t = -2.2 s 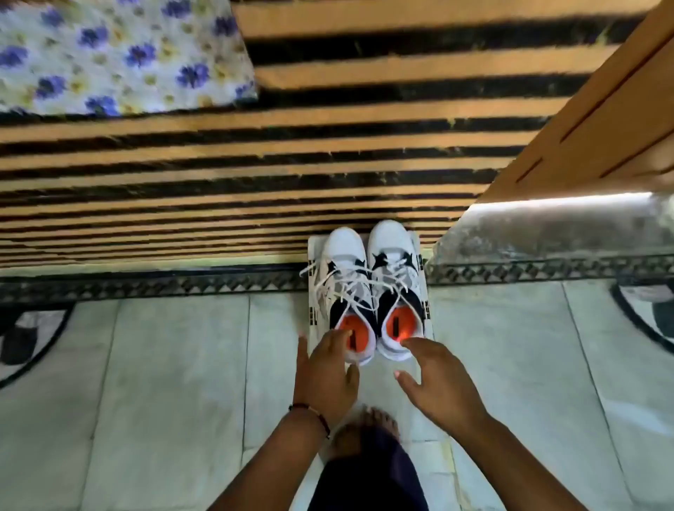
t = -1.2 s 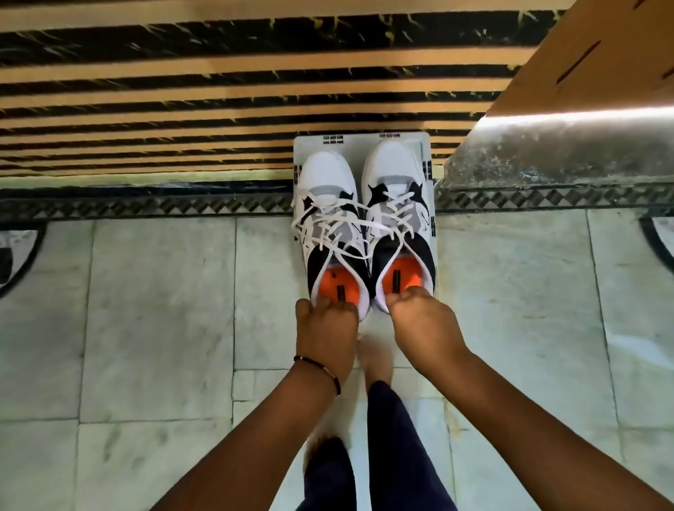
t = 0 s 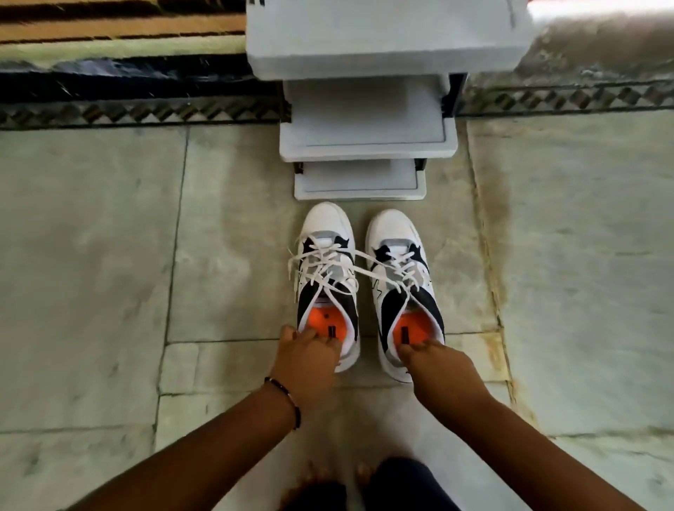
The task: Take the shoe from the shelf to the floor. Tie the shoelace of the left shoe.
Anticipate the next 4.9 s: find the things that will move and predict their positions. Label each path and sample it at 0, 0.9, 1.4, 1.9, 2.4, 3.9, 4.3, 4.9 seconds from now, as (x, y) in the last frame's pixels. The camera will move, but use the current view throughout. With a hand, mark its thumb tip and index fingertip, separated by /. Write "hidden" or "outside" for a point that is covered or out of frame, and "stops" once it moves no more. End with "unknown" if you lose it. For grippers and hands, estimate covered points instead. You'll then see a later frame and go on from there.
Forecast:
white and black sneaker with orange insole: (327, 284) (335, 298) stops
white and black sneaker with orange insole: (403, 292) (389, 314) (387, 320) stops
left hand: (325, 356)/(333, 339) (358, 361)/(352, 340) (338, 304)/(326, 280) (333, 281)/(340, 268) (320, 259)/(325, 268) (271, 262)/(271, 275) (320, 294)/(318, 272) (310, 291)/(308, 287)
right hand: (418, 360)/(396, 338) (384, 379)/(386, 353) (390, 269)/(395, 241) (338, 295)/(339, 286) (334, 278)/(332, 274) (384, 273)/(379, 278) (344, 302)/(346, 286) (348, 293)/(346, 293)

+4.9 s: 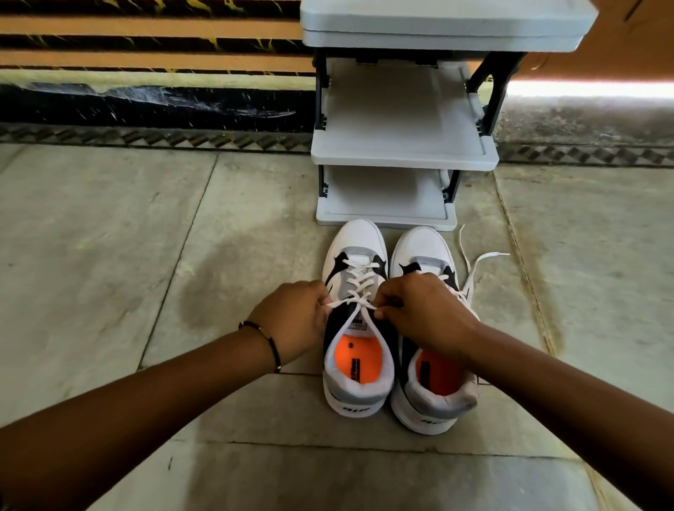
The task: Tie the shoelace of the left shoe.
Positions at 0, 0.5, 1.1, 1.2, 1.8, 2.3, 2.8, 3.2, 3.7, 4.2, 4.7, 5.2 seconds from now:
left hand: (329, 303)/(326, 301) (290, 331)/(301, 323) (288, 320)/(295, 315) (290, 325)/(297, 320) (323, 248)/(342, 266) (346, 281)/(364, 277) (342, 279)/(358, 271) (355, 281)/(366, 278) (348, 275)/(351, 281) (359, 293)/(363, 269) (354, 290)/(359, 270) (360, 307)/(357, 275)
right hand: (377, 305)/(373, 306) (404, 308)/(396, 315) (395, 307)/(386, 310) (399, 309)/(390, 313) (368, 264)/(361, 270) (362, 277)/(346, 269) (361, 274)/(358, 262) (359, 278)/(349, 280) (363, 274)/(362, 278) (362, 289)/(360, 286) (360, 288)/(348, 286) (359, 301)/(348, 291)

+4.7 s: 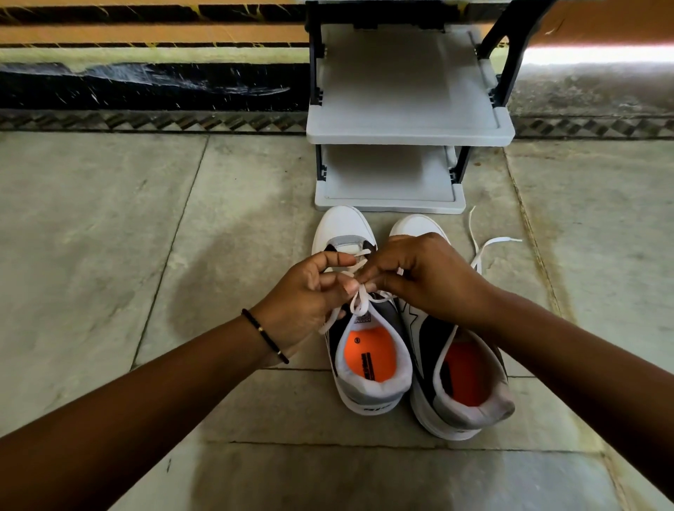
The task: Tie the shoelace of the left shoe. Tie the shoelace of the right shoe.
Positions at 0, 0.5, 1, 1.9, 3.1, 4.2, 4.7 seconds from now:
white and black sneaker with orange insole: (359, 311) (355, 317) (357, 317) (351, 326) (339, 335) (376, 352) (376, 352)
left hand: (357, 283)/(362, 260) (364, 301)/(360, 266) (344, 271)/(359, 262) (322, 277)/(323, 282) (348, 335)/(322, 272) (457, 318)/(435, 313) (440, 287)/(461, 297)
right hand: (364, 281)/(350, 279) (363, 294)/(351, 283) (355, 287)/(372, 282) (376, 288)/(375, 290) (380, 356)/(376, 329) (468, 338)/(451, 309) (437, 313)/(428, 309)

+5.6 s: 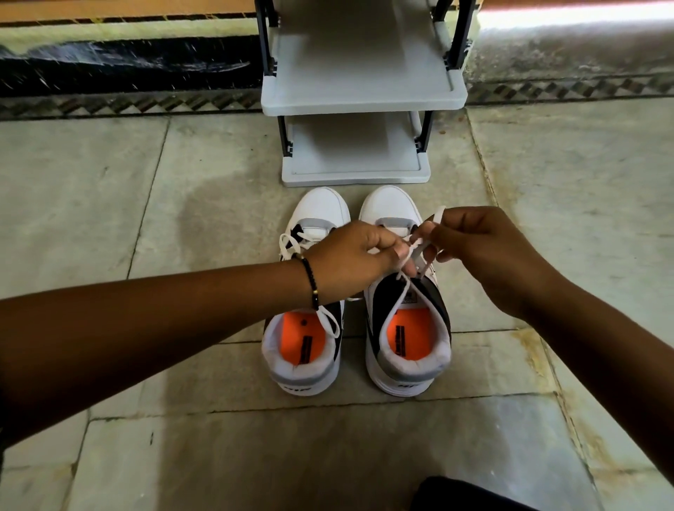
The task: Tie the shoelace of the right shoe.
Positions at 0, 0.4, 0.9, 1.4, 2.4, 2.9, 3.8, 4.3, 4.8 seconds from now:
left hand: (406, 246)/(417, 269) (419, 269)/(392, 263) (376, 207)/(385, 196) (331, 184)/(336, 177) (358, 291)/(354, 298) (355, 267)/(364, 259) (338, 246)/(357, 254) (346, 261)/(352, 273) (389, 234)/(398, 239)
right hand: (422, 220)/(411, 238) (417, 234)/(407, 255) (427, 217)/(407, 239) (471, 219)/(469, 244) (422, 292)/(416, 288) (413, 286)/(425, 287) (464, 271)/(434, 245) (434, 279)/(439, 292) (421, 225)/(406, 232)

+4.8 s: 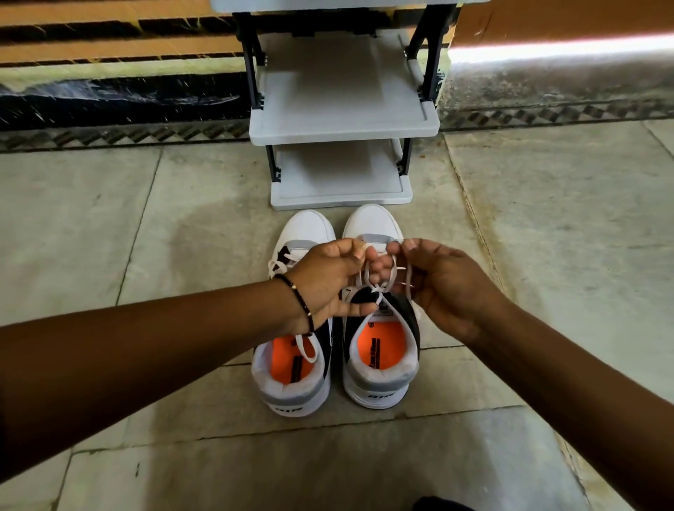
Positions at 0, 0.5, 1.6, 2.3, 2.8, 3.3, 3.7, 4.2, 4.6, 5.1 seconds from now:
left hand: (371, 253)/(379, 258) (371, 265)/(388, 262) (379, 261)/(378, 267) (384, 279)/(377, 265) (376, 284)/(377, 269) (375, 272)/(392, 255) (348, 254)/(374, 248) (309, 268)/(331, 270) (324, 271)/(339, 271) (280, 296)/(290, 303)
right hand: (401, 244)/(386, 250) (390, 271)/(371, 252) (388, 274)/(387, 274) (400, 278)/(379, 278) (378, 277)/(381, 274) (386, 272)/(391, 265) (398, 277)/(396, 259) (441, 290)/(423, 295) (437, 288)/(427, 300) (393, 333)/(397, 293)

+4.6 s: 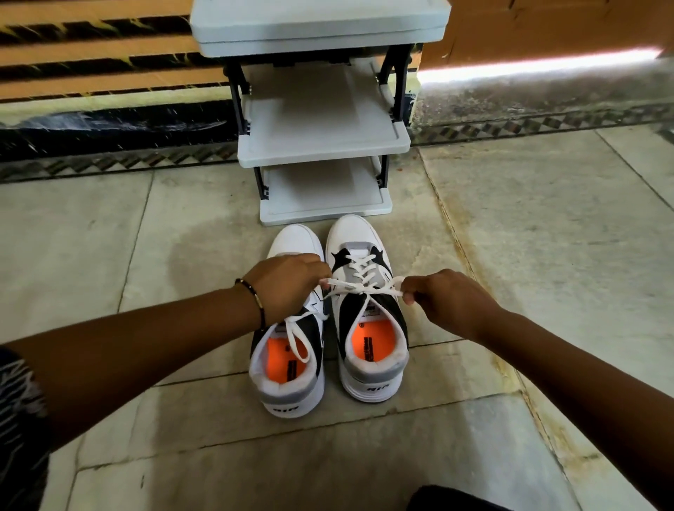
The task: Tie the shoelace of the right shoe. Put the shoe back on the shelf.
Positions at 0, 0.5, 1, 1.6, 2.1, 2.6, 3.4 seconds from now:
white and black sneaker with orange insole: (290, 322) (291, 320) (290, 316) (290, 300) (242, 254) hidden outside
white and black sneaker with orange insole: (365, 306) (363, 306) (360, 304) (360, 290) (383, 247) outside outside
left hand: (312, 278)/(326, 278) (272, 304)/(282, 311) (280, 311)/(285, 302) (288, 351)/(270, 311) (202, 356)/(205, 287) unknown
right hand: (416, 288)/(408, 300) (378, 331)/(381, 296) (378, 339)/(375, 295) (388, 350)/(377, 296) (463, 338)/(422, 238) unknown

